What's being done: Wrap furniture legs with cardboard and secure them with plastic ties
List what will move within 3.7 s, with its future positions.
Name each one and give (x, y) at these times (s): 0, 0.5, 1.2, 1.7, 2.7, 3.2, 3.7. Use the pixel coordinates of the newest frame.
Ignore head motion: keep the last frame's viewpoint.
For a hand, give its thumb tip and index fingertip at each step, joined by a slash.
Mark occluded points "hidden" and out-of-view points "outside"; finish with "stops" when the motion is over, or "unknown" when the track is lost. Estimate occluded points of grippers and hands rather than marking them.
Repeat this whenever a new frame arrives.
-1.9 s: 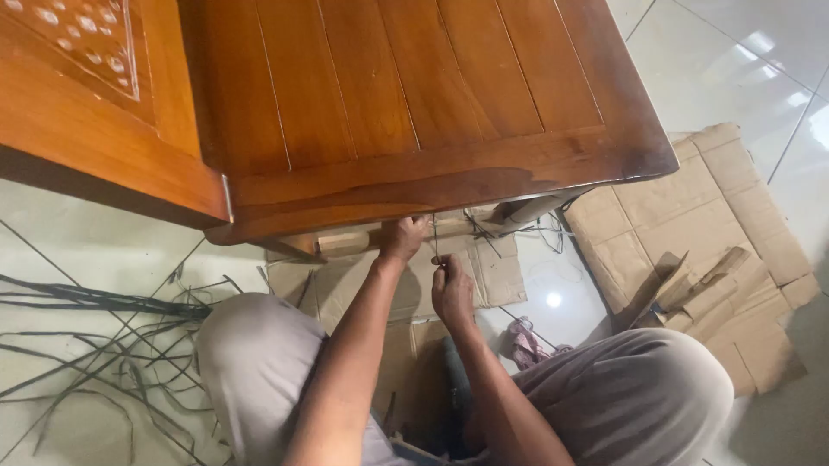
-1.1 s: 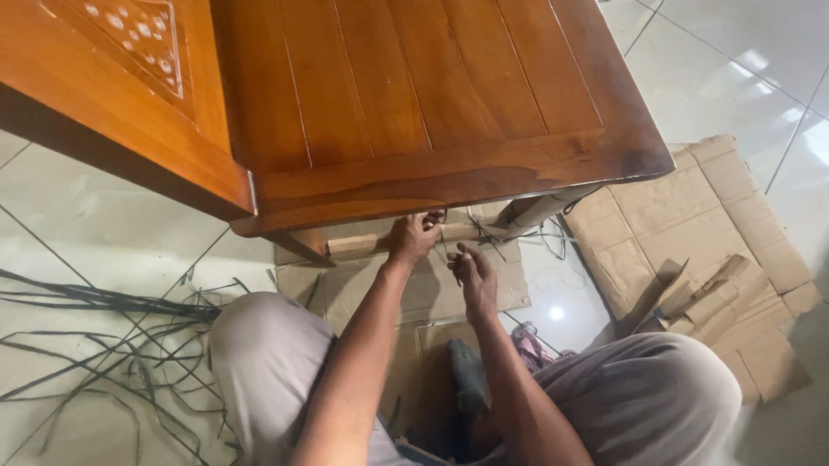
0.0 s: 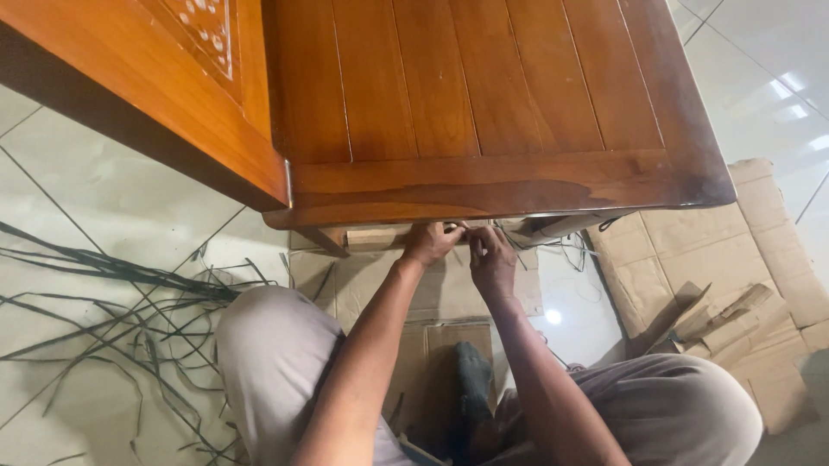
black plastic tie: (464, 229) (463, 229) (461, 231) (460, 232) (464, 246) (458, 243) (458, 243)
left hand: (465, 235)/(453, 226) (465, 229)/(451, 232) (460, 233)/(448, 239) (460, 236)/(462, 234) (460, 228)/(453, 237) (442, 233)/(452, 223) (408, 267)/(410, 244)
right hand: (471, 234)/(466, 237) (463, 229)/(468, 229) (466, 233)/(461, 237) (465, 234)/(462, 240) (469, 264)/(465, 269) (453, 287)/(452, 291) (424, 304)/(423, 306)

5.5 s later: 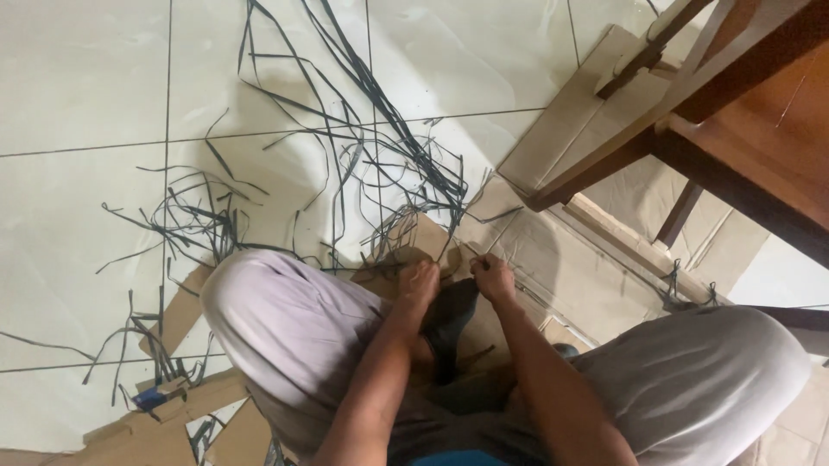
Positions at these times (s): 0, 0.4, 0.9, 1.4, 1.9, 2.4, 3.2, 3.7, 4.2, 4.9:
black plastic tie: (444, 249) (444, 245) (457, 235) (470, 244) (491, 256) (529, 253) (592, 277) (598, 274) (600, 246) (611, 244)
left hand: (440, 271)/(438, 273) (434, 245)/(428, 244) (450, 236)/(447, 229) (473, 256)/(469, 249) (493, 278)/(490, 268) (533, 251)/(525, 248) (604, 233)/(622, 226) (595, 246)/(607, 236) (602, 245)/(613, 231) (625, 229)/(606, 231)
right hand: (472, 262)/(472, 262) (471, 261)/(471, 260) (471, 241)/(467, 244) (474, 236)/(478, 235) (517, 231)/(521, 225) (536, 257)/(537, 261) (594, 283)/(589, 293) (612, 260)/(608, 261) (621, 248)/(616, 246) (621, 241)/(610, 241)

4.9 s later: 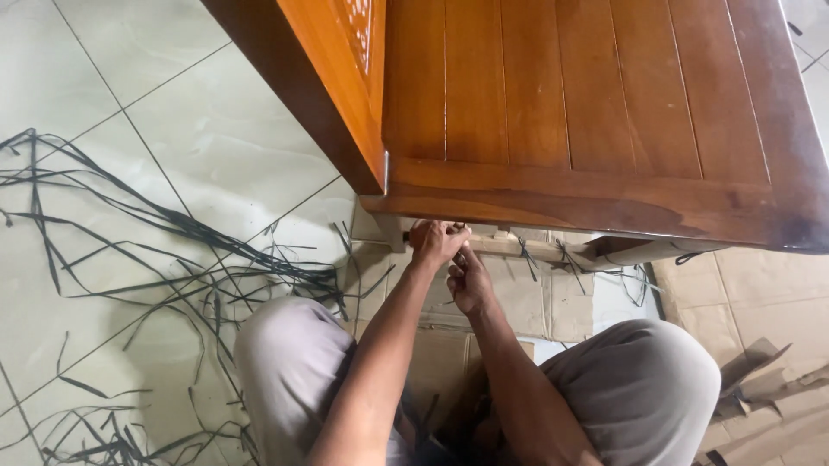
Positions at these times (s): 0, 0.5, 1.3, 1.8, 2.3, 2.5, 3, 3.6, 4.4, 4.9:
left hand: (463, 230)/(453, 238) (460, 233)/(456, 236) (461, 248)/(466, 244) (461, 249)/(462, 244) (452, 248)/(459, 243) (454, 246)/(459, 241) (459, 244)/(461, 239) (460, 239)/(456, 234) (447, 226)/(447, 228) (443, 221)/(441, 226)
right hand: (467, 242)/(459, 246) (463, 256)/(458, 258) (457, 268)/(461, 252) (455, 255)/(457, 245) (459, 247)/(456, 240) (462, 247)/(459, 240) (472, 242)/(476, 247) (466, 241)/(459, 249) (462, 243)/(459, 248) (454, 262)/(451, 259)

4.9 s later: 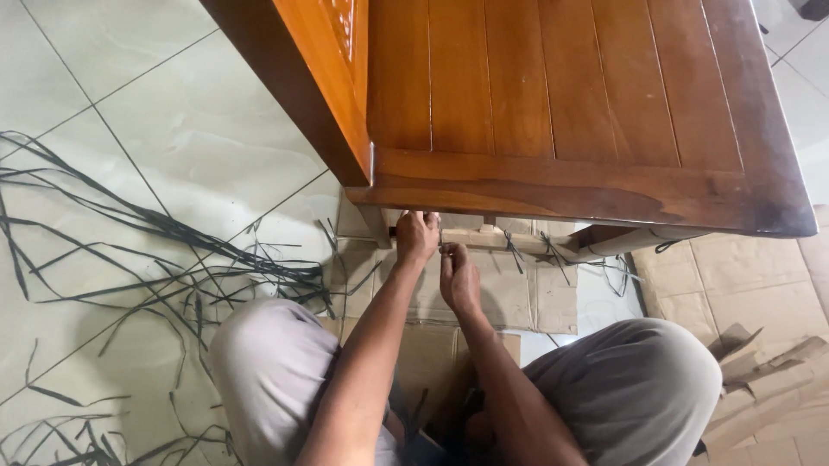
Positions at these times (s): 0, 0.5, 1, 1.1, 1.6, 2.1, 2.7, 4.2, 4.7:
left hand: (431, 215)/(429, 220) (434, 215)/(430, 219) (430, 214)/(428, 219) (432, 214)/(429, 218) (443, 238)/(438, 219) (439, 234)/(441, 224) stops
right hand: (443, 256)/(440, 252) (442, 261)/(439, 258) (443, 264)/(438, 262) (443, 264)/(439, 263) (446, 266)/(440, 265) (456, 263)/(452, 246) (446, 242)/(443, 241) (446, 236)/(451, 232) (442, 237)/(441, 238)

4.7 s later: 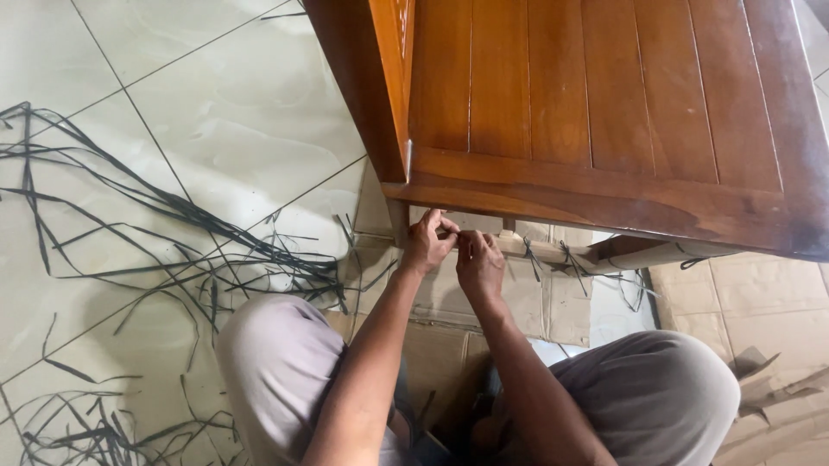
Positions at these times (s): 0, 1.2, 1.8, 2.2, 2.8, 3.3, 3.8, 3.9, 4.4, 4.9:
black plastic tie: (459, 234) (469, 237) (469, 242) (466, 249) (467, 259) (464, 254) (469, 254) (467, 253) (462, 239) (461, 235)
left hand: (454, 238)/(451, 214) (456, 238)/(456, 236) (452, 233)/(453, 234) stops
right hand: (462, 241)/(461, 241) (462, 241)/(465, 239) (463, 251)/(465, 253) (458, 260)/(462, 262) (461, 267)/(460, 269) (460, 272)/(457, 268) (481, 268)/(479, 265) (482, 263)/(482, 260) (469, 247)/(467, 258) (463, 248)/(463, 257)

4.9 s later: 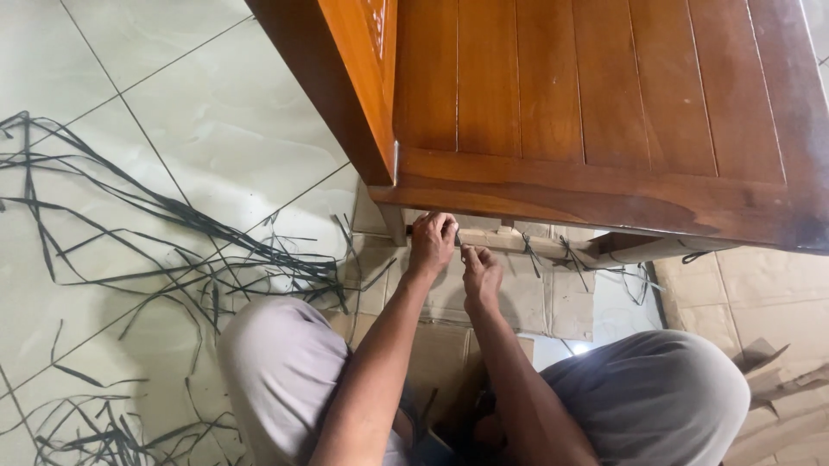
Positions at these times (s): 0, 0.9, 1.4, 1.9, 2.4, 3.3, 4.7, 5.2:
wooden chair: (553, 116) (553, 116) (553, 116) (553, 116) (604, 108) (612, 81) (572, 76) (558, 72)
black plastic tie: (460, 242) (459, 245) (468, 269) (534, 340) (534, 340) (534, 340) hidden hidden
left hand: (455, 225)/(454, 226) (456, 222)/(454, 224) (454, 224)/(454, 224) (450, 239)/(449, 231) (435, 244)/(429, 236) (465, 203)/(455, 168) (544, 271)/(533, 218) (521, 279)/(511, 240)
right hand: (465, 245)/(465, 254) (463, 256)/(460, 265) (461, 268)/(457, 278) (502, 261)/(495, 274) (647, 241)/(639, 248) (721, 171)/(719, 174) (784, 97)/(746, 85) (800, 104)/(740, 99)

